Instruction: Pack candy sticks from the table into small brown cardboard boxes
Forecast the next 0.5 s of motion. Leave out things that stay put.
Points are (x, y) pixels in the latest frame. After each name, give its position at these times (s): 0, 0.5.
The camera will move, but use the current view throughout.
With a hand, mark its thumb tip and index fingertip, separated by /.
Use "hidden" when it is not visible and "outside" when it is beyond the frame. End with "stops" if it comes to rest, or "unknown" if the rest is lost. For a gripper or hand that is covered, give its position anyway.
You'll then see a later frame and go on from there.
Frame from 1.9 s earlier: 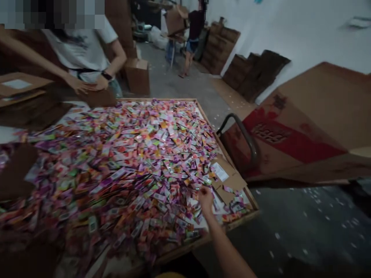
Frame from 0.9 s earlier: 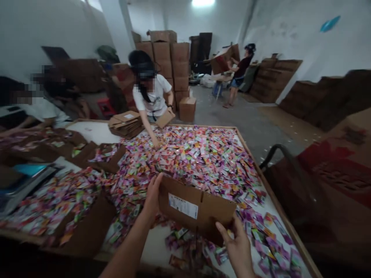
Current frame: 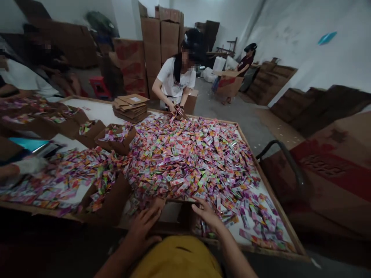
small brown cardboard box with white label: (176, 217) (166, 208)
left hand: (156, 229)/(159, 208) (158, 202)/(148, 193)
right hand: (193, 206)/(191, 201) (178, 207)/(179, 195)

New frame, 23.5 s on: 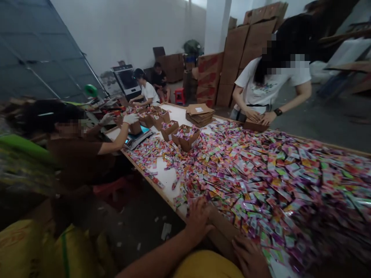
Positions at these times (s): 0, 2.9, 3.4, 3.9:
small brown cardboard box with white label: (221, 233) (221, 205) stops
bunch of colorful candy sticks: hidden (216, 190) (220, 192) (235, 206)
right hand: (237, 252)/(230, 241) (227, 199)/(227, 193) unknown

